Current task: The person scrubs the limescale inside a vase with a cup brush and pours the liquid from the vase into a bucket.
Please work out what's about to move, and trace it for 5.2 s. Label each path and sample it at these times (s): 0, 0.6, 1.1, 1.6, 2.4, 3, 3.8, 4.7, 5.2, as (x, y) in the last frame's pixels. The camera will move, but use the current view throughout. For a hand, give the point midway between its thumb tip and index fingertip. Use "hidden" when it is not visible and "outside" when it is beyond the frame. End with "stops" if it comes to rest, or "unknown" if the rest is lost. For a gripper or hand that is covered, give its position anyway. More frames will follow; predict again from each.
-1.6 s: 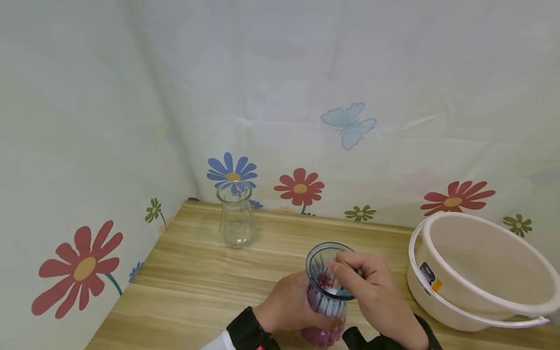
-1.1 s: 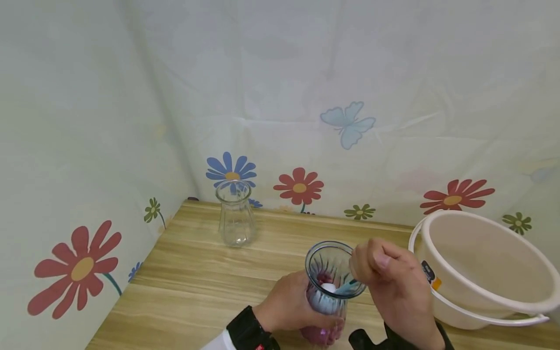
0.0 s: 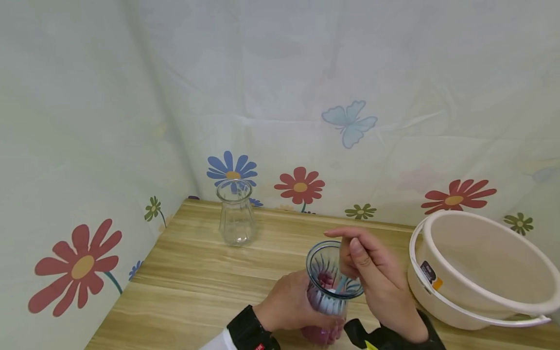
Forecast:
right hand: (343, 237) (331, 250) (371, 255) (386, 253) (344, 262) (381, 252) (378, 255) (361, 255) (394, 255)

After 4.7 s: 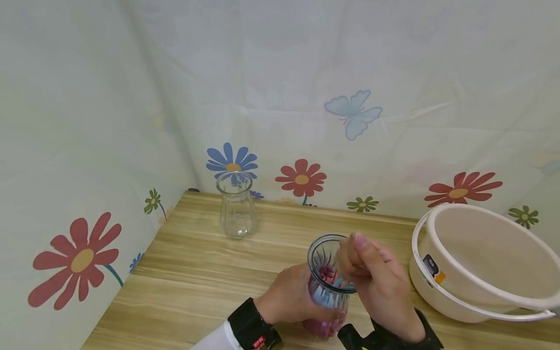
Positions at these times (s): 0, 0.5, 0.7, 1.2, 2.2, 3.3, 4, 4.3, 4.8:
cup brush with white sponge head and blue handle: (341, 279) (354, 276) (363, 274) (366, 274) (339, 277) (362, 271) (345, 269) stops
right hand: (363, 251) (397, 252) (416, 256) (427, 260) (363, 259) (408, 266) (363, 255) (352, 256) (354, 256)

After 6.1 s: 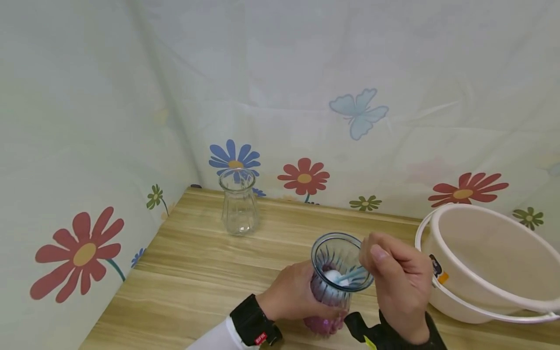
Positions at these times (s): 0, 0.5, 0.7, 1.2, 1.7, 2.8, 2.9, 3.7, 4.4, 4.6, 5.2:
cup brush with white sponge head and blue handle: (357, 271) (342, 275) (343, 277) (354, 277) (366, 276) (347, 274) (347, 274) (363, 262) (346, 269) (345, 270) (339, 274)
right hand: (380, 257) (350, 253) (352, 254) (372, 257) (404, 261) (358, 249) (363, 247) (402, 246) (363, 233) (365, 248) (358, 253)

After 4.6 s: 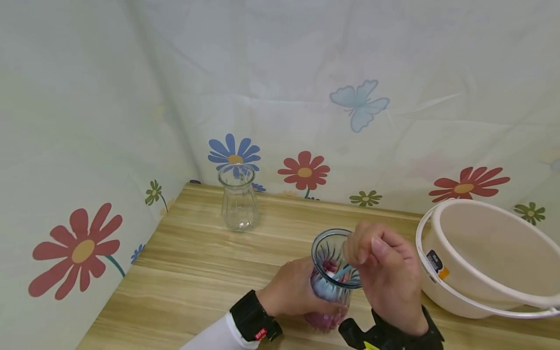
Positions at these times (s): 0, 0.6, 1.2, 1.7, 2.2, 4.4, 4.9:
cup brush with white sponge head and blue handle: (347, 268) (341, 272) (341, 273) (345, 269) (352, 255) hidden hidden
right hand: (367, 246) (360, 251) (356, 255) (364, 243) (370, 224) unknown

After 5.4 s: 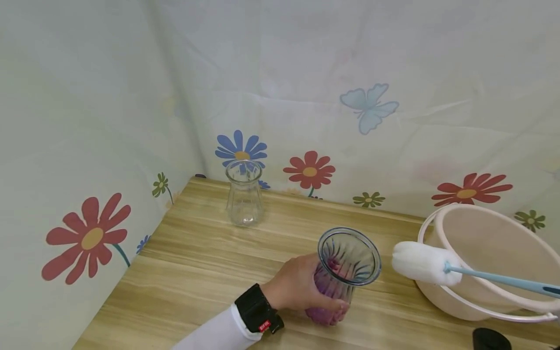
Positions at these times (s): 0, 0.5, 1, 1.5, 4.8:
cup brush with white sponge head and blue handle: hidden hidden (431, 258) (412, 246) (411, 299)

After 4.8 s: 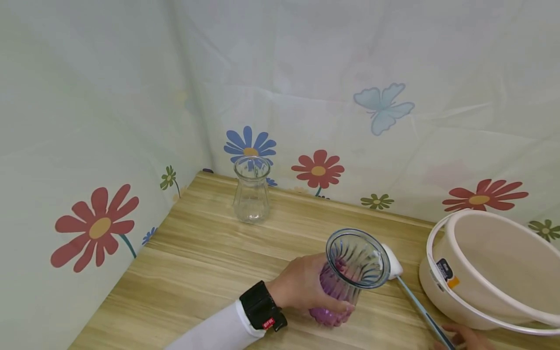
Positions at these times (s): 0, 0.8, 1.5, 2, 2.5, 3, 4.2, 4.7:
right hand: (437, 329) (390, 307) (350, 264) (340, 268) (339, 267) (340, 265) (335, 272) (341, 267)

